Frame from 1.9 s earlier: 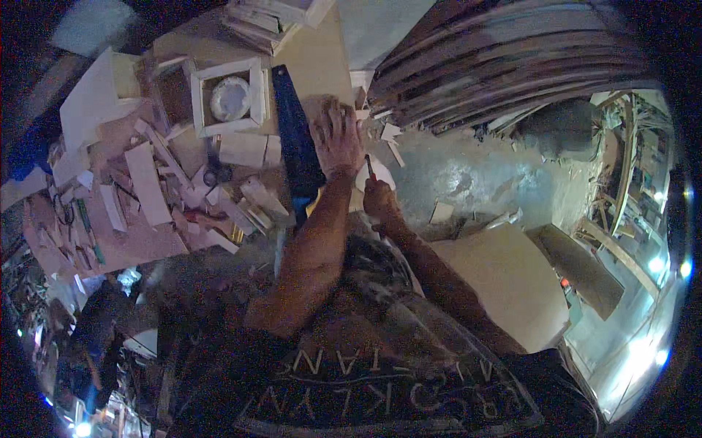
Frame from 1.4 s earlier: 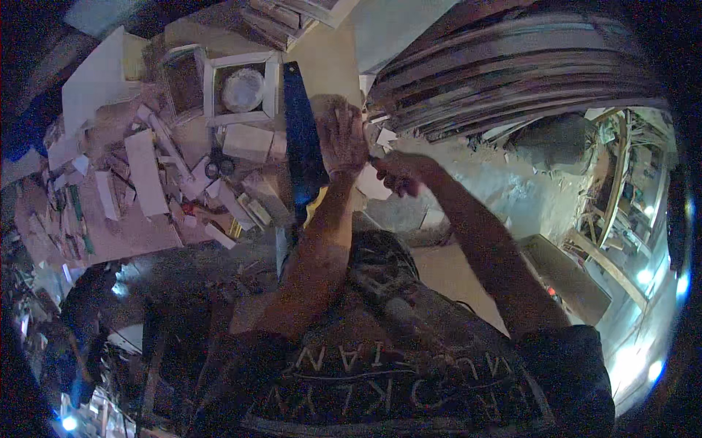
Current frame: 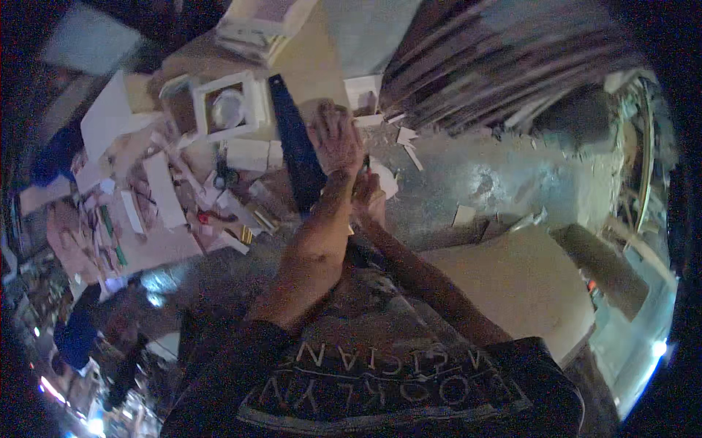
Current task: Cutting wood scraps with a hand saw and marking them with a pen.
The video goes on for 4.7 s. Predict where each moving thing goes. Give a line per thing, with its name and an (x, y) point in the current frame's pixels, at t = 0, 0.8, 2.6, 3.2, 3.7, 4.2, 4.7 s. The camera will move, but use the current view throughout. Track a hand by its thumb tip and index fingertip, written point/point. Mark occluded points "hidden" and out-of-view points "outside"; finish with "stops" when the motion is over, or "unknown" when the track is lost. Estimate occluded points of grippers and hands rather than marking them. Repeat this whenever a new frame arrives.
red utility knife: (367, 170) (366, 170) (350, 166) (390, 179) (387, 192) (379, 180) (379, 181)
small flat wood piece: (329, 114) (328, 114) (309, 116) (330, 109) (335, 117) (328, 115) (334, 117)
left hand: (355, 129)/(343, 110) (358, 132)/(352, 113) (361, 138)/(358, 116) (358, 132)/(356, 107) (358, 129)/(354, 110) (357, 133)/(350, 110) (363, 135)/(356, 114)
right hand: (355, 182)/(353, 179) (359, 185)/(363, 185) (364, 198)/(362, 195) (394, 194)/(389, 198) (396, 192)/(381, 201) (383, 177)/(379, 190) (377, 177)/(380, 187)

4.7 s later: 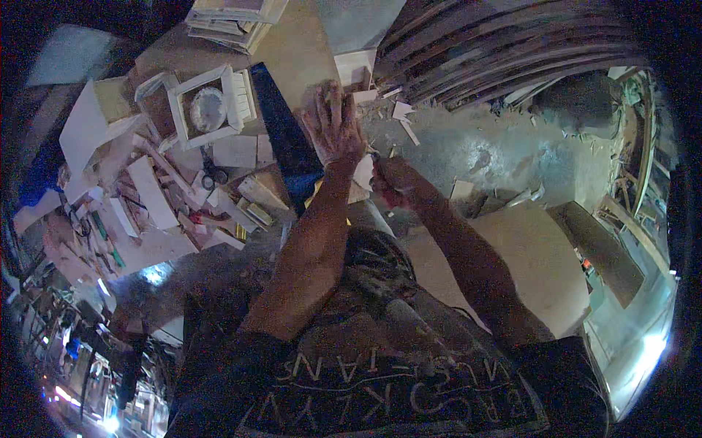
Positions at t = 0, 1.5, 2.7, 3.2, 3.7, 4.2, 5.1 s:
red utility knife: (376, 165) (388, 190) (365, 182) (362, 182) (365, 180) (351, 175) (365, 164)
small flat wood piece: (326, 99) (350, 172) (342, 176) (341, 173) (346, 179) (338, 171) (368, 161)
left hand: (358, 118)/(350, 95) (360, 203)/(362, 180) (339, 195)/(338, 176) (337, 191)/(342, 175) (348, 193)/(350, 176) (336, 180)/(340, 164) (360, 171)/(364, 152)
right hand: (374, 161)/(378, 173) (380, 193)/(376, 198) (364, 192)/(364, 179) (358, 189)/(359, 182) (365, 186)/(365, 176) (350, 188)/(346, 178) (370, 176)/(364, 167)

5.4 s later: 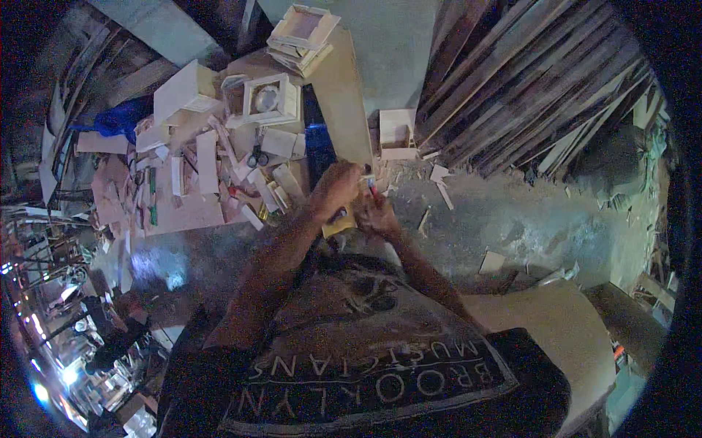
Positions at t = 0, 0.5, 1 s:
red utility knife: (373, 191) (373, 187) (388, 180)
left hand: (346, 182)/(348, 173) (358, 204)/(357, 188) (349, 203)/(355, 186)
right hand: (381, 199)/(374, 195) (372, 190)/(382, 197) (381, 179)/(378, 186)

